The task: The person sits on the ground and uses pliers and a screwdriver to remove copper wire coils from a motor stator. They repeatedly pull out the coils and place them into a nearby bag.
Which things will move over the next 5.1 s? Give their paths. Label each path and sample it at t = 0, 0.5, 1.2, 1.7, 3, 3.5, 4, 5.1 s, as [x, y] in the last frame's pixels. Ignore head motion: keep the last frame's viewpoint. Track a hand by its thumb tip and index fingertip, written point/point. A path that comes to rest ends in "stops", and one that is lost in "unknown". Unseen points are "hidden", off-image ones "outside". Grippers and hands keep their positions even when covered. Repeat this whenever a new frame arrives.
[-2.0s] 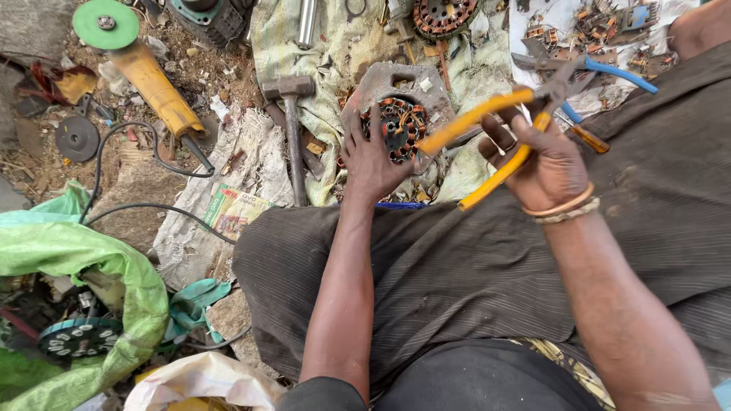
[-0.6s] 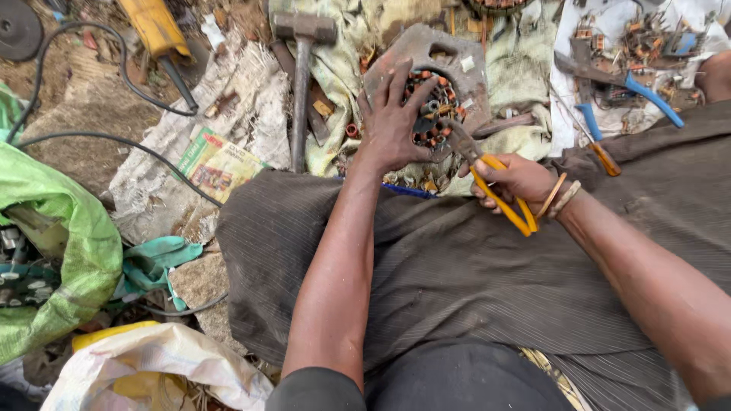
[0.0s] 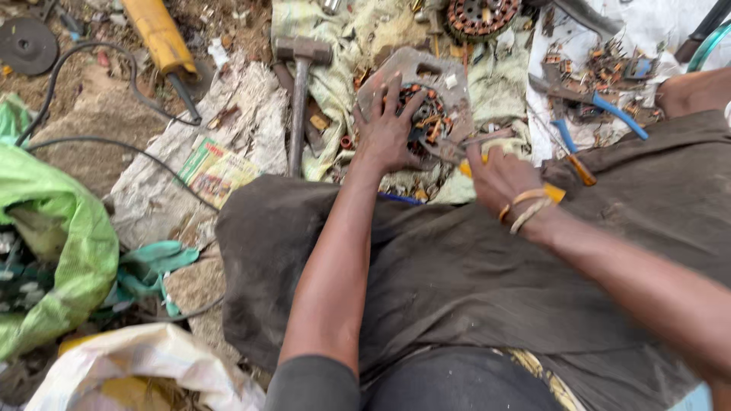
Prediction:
yellow-handled pliers: [480, 169] [475, 204] [492, 235] [458, 198] [459, 183] [465, 208] [480, 247] [465, 205]
left hand: [420, 171]/[423, 91] [434, 130]/[420, 131] [435, 158]/[432, 148] [424, 154]/[424, 152] [441, 125]/[427, 90] [436, 117]/[428, 92] [457, 154]/[443, 142] [406, 104]/[390, 102]
right hand: [481, 168]/[481, 153] [470, 202]/[462, 208] [491, 234]/[472, 223] [456, 191]/[447, 194] [459, 202]/[468, 187] [460, 237]/[472, 217] [468, 265]/[460, 248] [459, 211]/[458, 199]

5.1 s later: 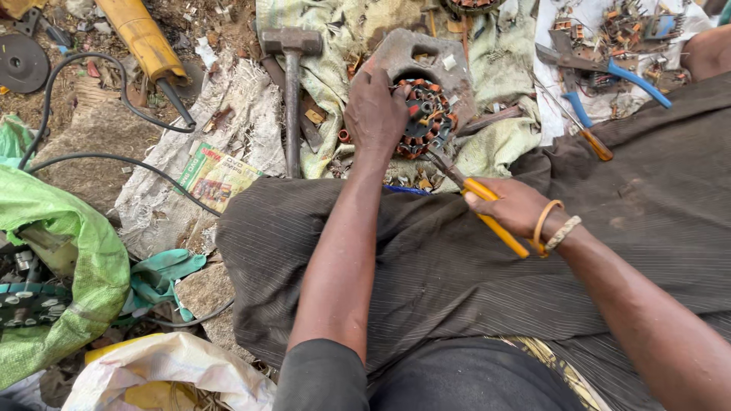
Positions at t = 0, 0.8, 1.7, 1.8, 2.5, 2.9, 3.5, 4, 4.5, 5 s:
yellow-handled pliers: [473, 192] [490, 156] [482, 154] [502, 148] [489, 193] [474, 194] [477, 172] [497, 182] [485, 199] [479, 201]
motor stator with copper coils: [420, 116] [425, 94] [428, 94] [427, 93] [427, 88] [427, 88] [426, 102] [427, 104] [429, 89] [423, 100]
left hand: [405, 89]/[388, 88] [408, 69]/[392, 80] [411, 68]/[394, 77] [412, 67]/[394, 79] [397, 59]/[371, 46] [437, 79]/[433, 87] [408, 72]/[395, 74] [407, 71]/[391, 82] [469, 97]/[440, 92] [413, 48]/[395, 55]
right hand: [466, 200]/[466, 186] [481, 171]/[492, 174] [483, 162]/[483, 130] [498, 150]/[484, 122] [483, 197]/[469, 182] [473, 194]/[455, 181] [479, 192]/[473, 150] [475, 173]/[465, 183] [483, 197]/[473, 213] [475, 200]/[464, 190]

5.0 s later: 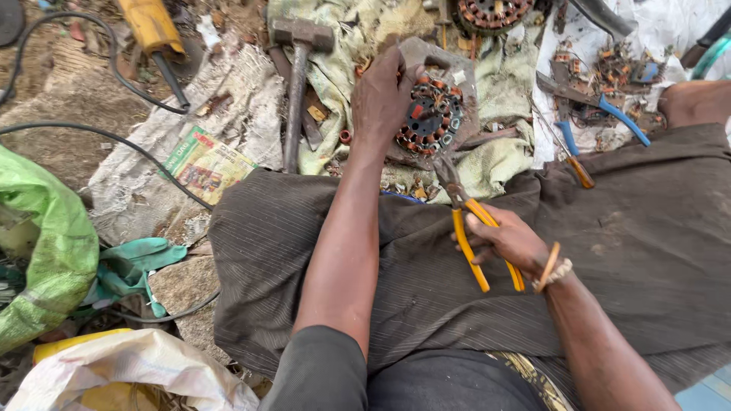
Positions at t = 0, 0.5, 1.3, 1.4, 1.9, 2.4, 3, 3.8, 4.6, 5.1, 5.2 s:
yellow-handled pliers: [471, 219] [463, 212] [481, 209] [495, 219] [464, 235] [476, 219] [504, 240] [463, 204] [468, 187] [464, 198] [464, 189]
motor stator with copper coils: [427, 115] [429, 118] [429, 115] [427, 113] [420, 100] [420, 100] [431, 104] [428, 116] [432, 116] [430, 110] [429, 106]
left hand: [424, 64]/[405, 68] [424, 77]/[405, 84] [422, 74]/[405, 81] [408, 53]/[399, 62] [447, 141]/[437, 143] outside [413, 154]/[437, 68] [412, 89]/[417, 79] [409, 90]/[421, 76] [406, 90]/[416, 73] [407, 87]/[416, 70]
right hand: [468, 218]/[456, 207] [467, 196]/[432, 197] [470, 210]/[463, 189] [492, 217]/[472, 199] [461, 236]/[439, 232] [476, 211]/[448, 195] [505, 235]/[481, 217] [457, 197]/[443, 198] [463, 198]/[468, 188] [453, 195]/[443, 192] [454, 190]/[446, 192]

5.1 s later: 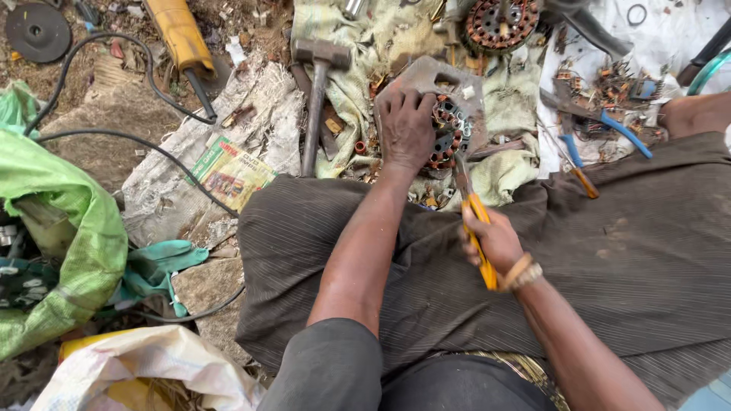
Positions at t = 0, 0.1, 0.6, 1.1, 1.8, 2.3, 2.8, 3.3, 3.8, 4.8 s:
yellow-handled pliers: [475, 215] [475, 205] [476, 217] [480, 225] [478, 200] [495, 199] [473, 225] stops
motor stator with copper coils: [441, 131] [440, 127] [443, 134] [445, 132] [440, 129] [439, 130] [442, 129] [443, 133] [443, 133] [438, 109]
left hand: [417, 113]/[427, 97] [418, 110]/[427, 94] [416, 116]/[427, 97] [420, 119]/[428, 96] [417, 108]/[420, 97] [417, 102]/[421, 90] [443, 85]/[431, 102] [447, 104]/[419, 99] [433, 100]/[418, 105] [482, 108]/[469, 125]
right hand: [465, 211]/[454, 209] [465, 207]/[457, 209] [468, 214]/[457, 209] [470, 213]/[466, 217] [474, 215]/[483, 187] [494, 194]/[479, 190] [476, 224]/[462, 213] [465, 220]/[463, 208] [464, 219]/[449, 219] [466, 219]/[455, 224]

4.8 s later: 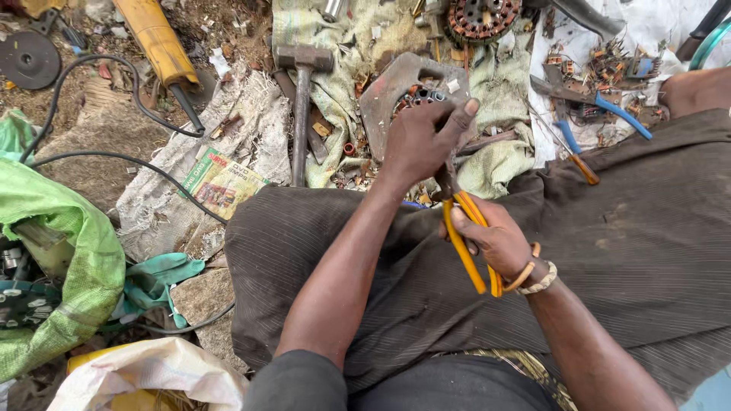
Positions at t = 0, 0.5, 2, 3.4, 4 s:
yellow-handled pliers: [463, 219] [453, 221] [474, 193] [474, 227] [460, 220]
motor stator with copper coils: [420, 105] [430, 125] [436, 124] [428, 115] [436, 125]
left hand: [463, 102]/[454, 120] [426, 88]/[408, 96] [415, 98]/[402, 103] [479, 159]/[449, 170] [424, 99]/[420, 94]
right hand: [456, 215]/[446, 221] [449, 216]/[440, 206] [480, 205]/[482, 175] [462, 217]/[454, 235] [457, 213]/[450, 206]

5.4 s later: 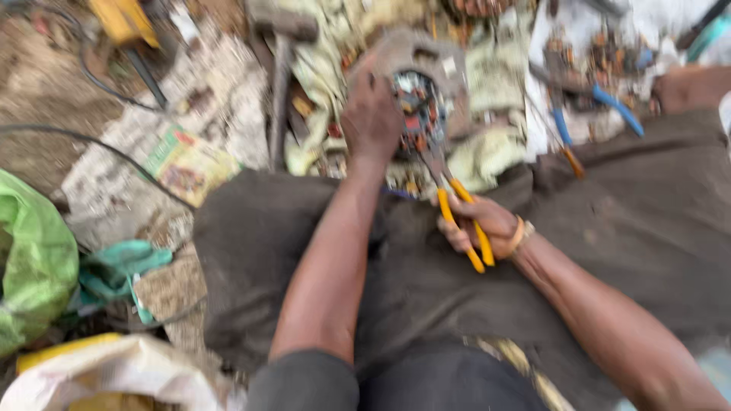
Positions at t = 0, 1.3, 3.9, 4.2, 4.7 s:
yellow-handled pliers: [455, 205] [452, 176] [481, 236] [490, 231] [507, 220]
motor stator with copper coils: [415, 112] [413, 105] [401, 101] [401, 101] [401, 111]
left hand: [382, 91]/[383, 86] [395, 84]/[394, 72] unknown
right hand: [449, 198]/[431, 206] [442, 170]/[441, 173] [475, 252]/[468, 242] [492, 252]/[485, 246] [511, 240]/[491, 221]

